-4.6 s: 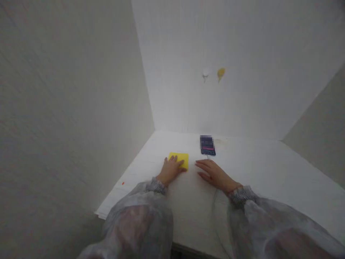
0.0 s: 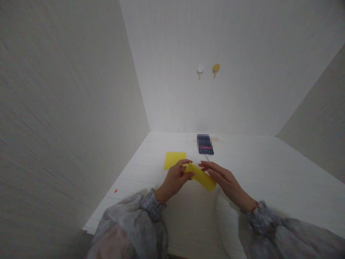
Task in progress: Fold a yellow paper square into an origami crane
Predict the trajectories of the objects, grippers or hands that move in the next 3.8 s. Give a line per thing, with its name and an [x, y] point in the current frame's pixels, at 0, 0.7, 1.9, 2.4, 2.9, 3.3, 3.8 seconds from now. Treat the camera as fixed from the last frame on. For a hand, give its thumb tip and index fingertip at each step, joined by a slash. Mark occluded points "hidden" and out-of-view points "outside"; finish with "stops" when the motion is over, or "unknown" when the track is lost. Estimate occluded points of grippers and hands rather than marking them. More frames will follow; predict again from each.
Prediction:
yellow paper square: [201, 177] [201, 175] [201, 175] [202, 175] [204, 178] [207, 182] [215, 179]
left hand: [194, 174]/[192, 163] [194, 170]/[194, 169] [194, 169]/[192, 171] [194, 168]/[192, 171] [195, 172]/[194, 175] [197, 175]/[195, 172] [205, 179]/[206, 179]
right hand: [209, 171]/[201, 163] [202, 170]/[203, 172] [202, 170]/[202, 172] [202, 170]/[201, 172] [204, 169]/[201, 170] [205, 170]/[202, 174] [213, 170]/[209, 172]

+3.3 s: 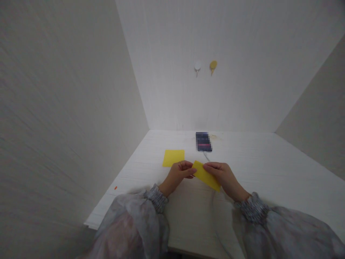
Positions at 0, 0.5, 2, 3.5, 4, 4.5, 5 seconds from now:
yellow paper square: [206, 176] [214, 174] [212, 171] [207, 172] [211, 182] stops
smartphone with white cable: [203, 142] [203, 142] [189, 143] [189, 143] [191, 146] stops
left hand: [196, 170]/[195, 168] [204, 173]/[206, 174] [201, 161]/[202, 151] [188, 138]/[188, 133] [205, 171]/[203, 172] [203, 173]/[200, 173] [203, 173]/[202, 174]
right hand: [204, 165]/[201, 169] [212, 165]/[208, 167] [212, 164]/[209, 165] [207, 164]/[204, 166] [208, 174]/[205, 175] [210, 173]/[209, 176] [212, 171]/[210, 173]

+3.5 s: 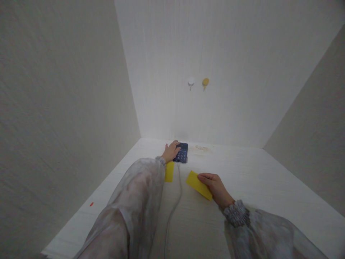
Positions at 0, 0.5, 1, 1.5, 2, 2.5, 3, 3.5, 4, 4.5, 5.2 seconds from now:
yellow paper square: [199, 186] [202, 197] [200, 195] [202, 195] [205, 204] [206, 205] [206, 205] [202, 198] [201, 204] [202, 199] [202, 199]
left hand: [180, 147]/[181, 143] [196, 184]/[193, 186] [194, 187]/[191, 186] [194, 187]/[193, 188] [198, 191]/[199, 194] [199, 193]/[200, 194] [199, 194]/[200, 194] [196, 190]/[194, 190] [197, 195]/[195, 195] [195, 193]/[193, 192] [195, 192]/[193, 191]
right hand: [199, 177]/[195, 179] [199, 188]/[196, 189] [201, 187]/[199, 190] [204, 185]/[201, 187] [200, 191]/[199, 196] [200, 193]/[200, 195] [200, 193]/[200, 195] [201, 193]/[200, 195] [202, 198]/[200, 200] [207, 194]/[205, 194] [208, 192]/[205, 193]

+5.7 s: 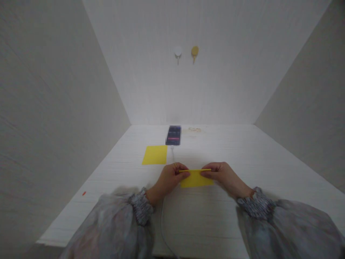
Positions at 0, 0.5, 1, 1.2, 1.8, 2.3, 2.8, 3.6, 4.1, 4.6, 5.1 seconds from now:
yellow paper square: [196, 178] [203, 180] [202, 182] [202, 182] [202, 183] [201, 182] [202, 184] [202, 185] [202, 185] [205, 184] [201, 182]
left hand: [190, 173]/[188, 172] [196, 190]/[201, 190] [192, 184]/[197, 180] [192, 186]/[198, 182] [192, 184]/[198, 181] [192, 181]/[190, 170] [195, 182]/[193, 171] [195, 183]/[192, 173] [194, 183]/[193, 174] [196, 189]/[199, 189] [198, 197]/[197, 197]
right hand: [202, 172]/[199, 172] [205, 175]/[204, 177] [207, 178]/[205, 178] [207, 178]/[205, 178] [207, 179]/[207, 180] [206, 179]/[204, 178] [203, 180]/[203, 183] [204, 181]/[204, 183] [204, 180]/[204, 184] [203, 179]/[203, 183] [207, 178]/[200, 169]

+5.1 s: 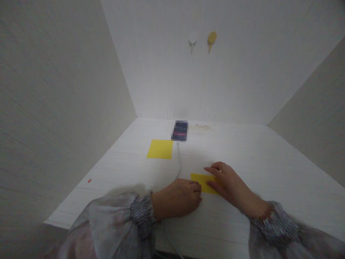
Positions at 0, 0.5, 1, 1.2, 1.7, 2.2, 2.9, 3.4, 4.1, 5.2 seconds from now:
yellow paper square: [205, 183] [202, 181] [207, 184] [208, 184] [205, 185] [203, 186] [207, 191] [206, 180] [205, 181] [203, 183]
left hand: [201, 198]/[200, 198] [202, 201]/[199, 197] [202, 202]/[197, 199] [201, 202]/[195, 200] [201, 192]/[197, 191] [200, 181]/[200, 182] [195, 179]/[196, 182] [199, 174]/[199, 175] [198, 171]/[197, 172] [201, 181]/[204, 175]
right hand: [212, 180]/[205, 170] [206, 188]/[201, 176] [220, 188]/[213, 176] [226, 187]/[220, 176] [208, 180]/[206, 174] [201, 181]/[203, 185] [209, 181]/[209, 186] [211, 172]/[207, 162] [206, 176]/[199, 172] [205, 175]/[198, 175]

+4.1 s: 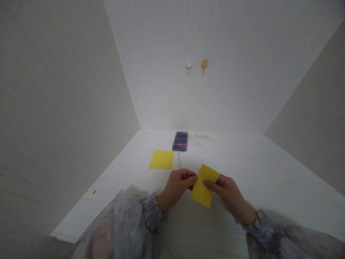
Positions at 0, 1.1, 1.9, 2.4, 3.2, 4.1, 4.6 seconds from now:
yellow paper square: [205, 186] [203, 188] [206, 185] [203, 190] [206, 192] [204, 187] [209, 197]
left hand: [198, 177]/[198, 178] [201, 186]/[204, 181] [203, 187]/[203, 180] [200, 186]/[203, 190] [201, 186]/[204, 191] [198, 179]/[201, 183] [204, 189]/[203, 191]
right hand: [206, 181]/[199, 178] [204, 180]/[198, 181] [210, 179]/[205, 173] [210, 184]/[208, 186] [211, 182]/[213, 185] [209, 179]/[206, 180] [209, 182]/[211, 194]

